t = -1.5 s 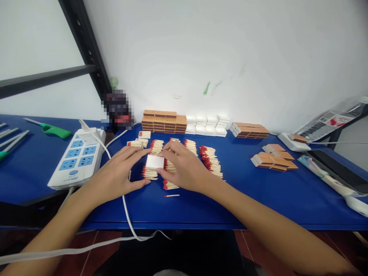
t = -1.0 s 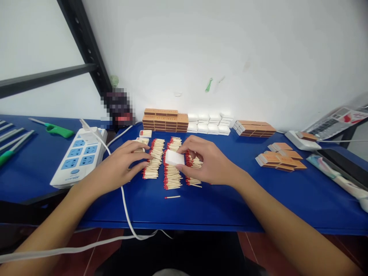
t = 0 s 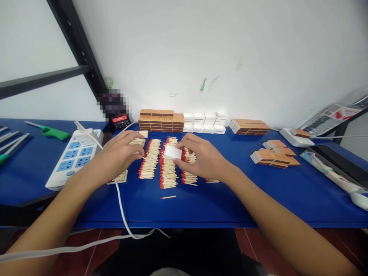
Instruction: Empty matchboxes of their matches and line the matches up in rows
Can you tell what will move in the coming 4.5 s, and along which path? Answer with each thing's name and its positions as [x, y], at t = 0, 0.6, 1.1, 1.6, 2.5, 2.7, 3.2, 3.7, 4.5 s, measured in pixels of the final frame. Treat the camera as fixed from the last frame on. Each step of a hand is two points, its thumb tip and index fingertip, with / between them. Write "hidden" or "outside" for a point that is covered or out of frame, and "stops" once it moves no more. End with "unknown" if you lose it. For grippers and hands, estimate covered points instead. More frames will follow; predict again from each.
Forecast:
white matchbox tray: [173, 153] [174, 151] [184, 140] [224, 120] hidden hidden hidden hidden hidden
white matchbox tray: [119, 178] [119, 178] [119, 178] [119, 178] [119, 178] [119, 178] [116, 175] [133, 193] [141, 179]
left hand: [142, 153]/[142, 158] [164, 196]/[163, 167] [172, 187]/[170, 161] [169, 189]/[168, 165] [127, 192]/[132, 159] [119, 191]/[127, 161] [122, 179]/[125, 173] [136, 198]/[139, 194] [141, 184]/[145, 180]
right hand: [176, 159]/[177, 152] [178, 158]/[178, 151] [186, 147]/[187, 141] [223, 124]/[224, 120] [191, 127]/[190, 129] [190, 126]/[188, 128] [189, 125]/[186, 124] [147, 194]/[150, 185] [145, 185]/[151, 182]

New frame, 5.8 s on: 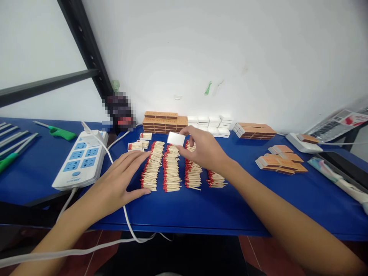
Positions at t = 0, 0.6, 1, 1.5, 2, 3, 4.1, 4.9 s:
white matchbox tray: [176, 139] [213, 122] [204, 130] hidden hidden hidden hidden hidden
white matchbox tray: [135, 146] [135, 146] [135, 146] [135, 146] [135, 145] [162, 131] [159, 138] [161, 136]
right hand: [179, 146]/[180, 138] [215, 124]/[212, 126] [207, 130]/[204, 133] [206, 130]/[202, 130] [208, 127]/[205, 128] [165, 129]/[166, 134] [161, 140]/[163, 140] [163, 140]/[164, 136]

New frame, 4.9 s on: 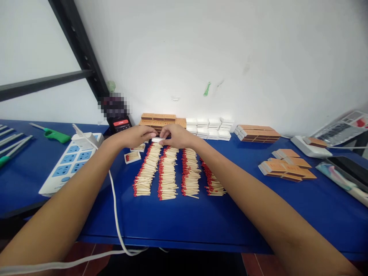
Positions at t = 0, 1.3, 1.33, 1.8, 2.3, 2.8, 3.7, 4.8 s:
white matchbox tray: [157, 140] [188, 114] [191, 112] [223, 112] [223, 125] [216, 128] [214, 130] hidden
left hand: [157, 136]/[155, 141] [160, 139]/[158, 140] [160, 139]/[159, 140] [160, 141]/[157, 142] [158, 139]/[156, 139] [142, 139]/[133, 137] [143, 140]/[135, 137] [133, 161]/[129, 147]
right hand: [159, 144]/[161, 139] [191, 117]/[191, 107] [193, 115]/[193, 105] [224, 116]/[220, 107] [222, 128]/[227, 123] [217, 133]/[215, 134] [213, 133]/[212, 131] [204, 133]/[205, 128]

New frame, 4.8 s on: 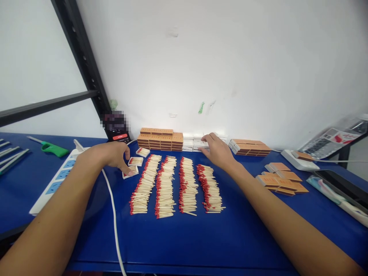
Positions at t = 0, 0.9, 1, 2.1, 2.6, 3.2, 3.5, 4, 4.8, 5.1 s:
white matchbox tray: [131, 172] [130, 168] [131, 168] [186, 164] [206, 158] [204, 161] stops
left hand: [132, 176]/[128, 161] [125, 174]/[125, 167] [125, 176]/[125, 168] [181, 168]/[178, 158] [170, 154]/[165, 153] [168, 151]/[162, 152] [168, 152]/[161, 153] stops
right hand: [201, 147]/[202, 142] [208, 142]/[208, 141] [208, 142]/[208, 142] [184, 160]/[192, 168] [203, 157]/[206, 158] [205, 163]/[204, 157] [201, 161]/[204, 161] [201, 162]/[203, 158] [203, 166]/[203, 160] [204, 166]/[203, 159]

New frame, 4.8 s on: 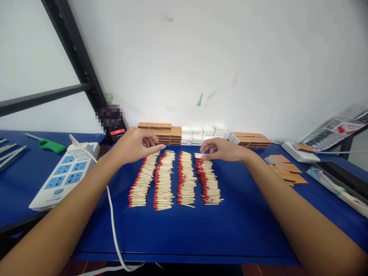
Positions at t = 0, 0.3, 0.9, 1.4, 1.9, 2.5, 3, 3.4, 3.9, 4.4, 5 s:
white matchbox tray: [201, 156] [201, 156] [201, 152] [203, 151] [203, 152] [205, 152] [209, 149] [224, 151] [229, 158] [225, 146] [226, 141]
right hand: [201, 159]/[202, 153] [202, 159]/[201, 153] [203, 156]/[202, 150] [204, 153]/[203, 148] [205, 155]/[204, 150] [204, 156]/[203, 151] [210, 152]/[207, 147] [223, 153]/[222, 149] [225, 161]/[225, 154] [230, 149]/[227, 144] [223, 141]/[225, 143]

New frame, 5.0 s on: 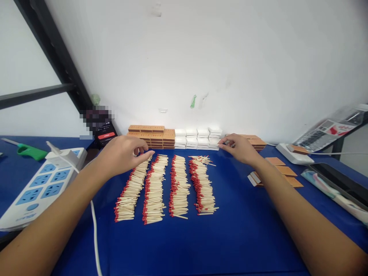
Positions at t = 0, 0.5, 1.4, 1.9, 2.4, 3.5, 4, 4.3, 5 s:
right hand: [217, 145]/[220, 146] [208, 156]/[208, 154] [199, 160]/[201, 162] [201, 157]/[205, 160] [204, 163]/[207, 164] [209, 162]/[200, 155] [198, 156]/[201, 159] [197, 159]/[199, 161] [210, 160]/[216, 162]

